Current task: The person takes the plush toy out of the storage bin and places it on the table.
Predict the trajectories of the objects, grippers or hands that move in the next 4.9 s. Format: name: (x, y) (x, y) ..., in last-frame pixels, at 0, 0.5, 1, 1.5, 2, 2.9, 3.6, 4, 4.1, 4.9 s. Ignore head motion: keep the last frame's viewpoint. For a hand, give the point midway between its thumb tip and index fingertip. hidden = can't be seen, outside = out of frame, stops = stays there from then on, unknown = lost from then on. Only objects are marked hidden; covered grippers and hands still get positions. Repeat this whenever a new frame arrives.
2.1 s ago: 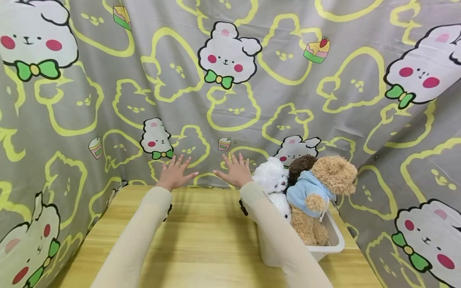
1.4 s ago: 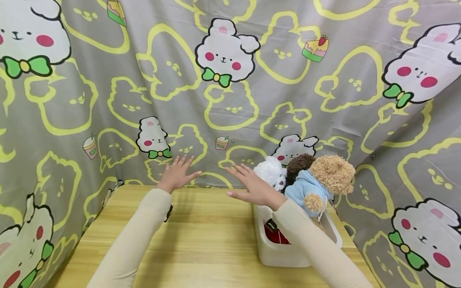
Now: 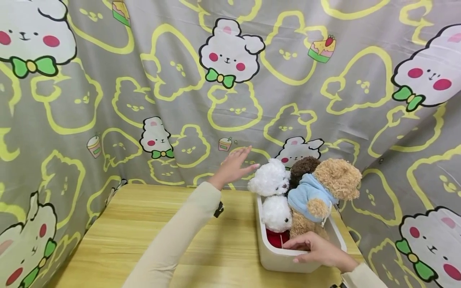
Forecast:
tan teddy bear in blue hoodie: (318, 196) (318, 196) (318, 196) (318, 196) (326, 200) (312, 199) (308, 164) (278, 145) (272, 146) (220, 156)
left hand: (255, 156) (285, 152) (326, 154) (364, 160) (345, 168) (326, 172) (307, 132) (270, 115) (264, 116) (203, 129)

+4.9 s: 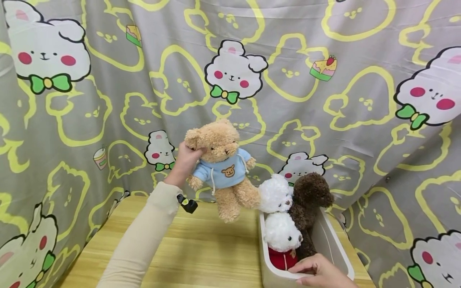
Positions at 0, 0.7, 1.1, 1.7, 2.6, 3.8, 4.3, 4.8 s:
tan teddy bear in blue hoodie: (223, 169) (199, 187) (199, 194) (200, 201) (201, 198) (199, 193) stops
left hand: (206, 141) (188, 162) (190, 174) (193, 181) (192, 174) (252, 156) (292, 163) (314, 173)

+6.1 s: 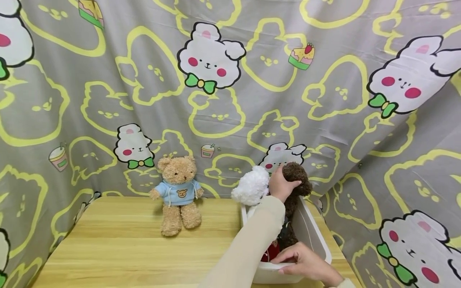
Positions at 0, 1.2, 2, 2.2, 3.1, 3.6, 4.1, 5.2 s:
dark brown teddy bear: (291, 202) (293, 194) (293, 155) (283, 142) (197, 143) (195, 168) (205, 189) (208, 198)
left hand: (294, 174) (293, 166) (283, 122) (272, 109) (187, 112) (182, 142) (195, 166) (198, 164)

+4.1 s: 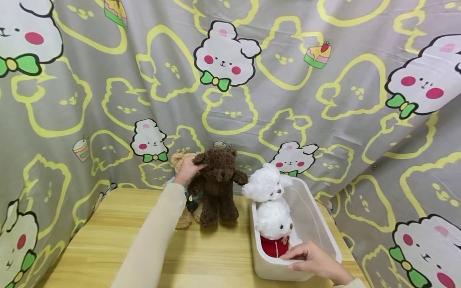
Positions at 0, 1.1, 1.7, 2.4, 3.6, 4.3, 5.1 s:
dark brown teddy bear: (218, 184) (222, 192) stops
plain white teddy bear: (267, 190) (267, 190) (267, 190) (274, 190) (274, 188) (272, 172) (248, 145)
left hand: (207, 162) (211, 160) (240, 158) (264, 178) (263, 173) (261, 154) (227, 122)

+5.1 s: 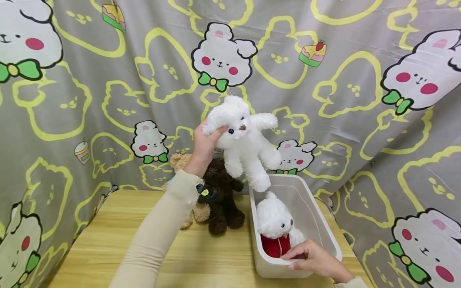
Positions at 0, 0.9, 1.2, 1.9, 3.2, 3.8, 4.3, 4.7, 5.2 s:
plain white teddy bear: (243, 143) (203, 172) (191, 193) (181, 212) (184, 209) stops
left hand: (225, 121) (180, 139) (172, 158) (170, 182) (183, 164) (227, 178) (257, 191) (272, 196) (278, 209)

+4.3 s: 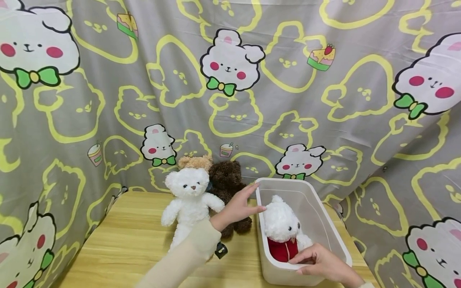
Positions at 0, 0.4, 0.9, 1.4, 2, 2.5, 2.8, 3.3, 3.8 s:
white teddy bear in red hoodie: (283, 239) (283, 239) (284, 240) (285, 240) (287, 237) (286, 221) (282, 203) (256, 177) hidden
left hand: (264, 195) (279, 200) (285, 214) (293, 218) (293, 212) (286, 192) (274, 173) (243, 146) unknown

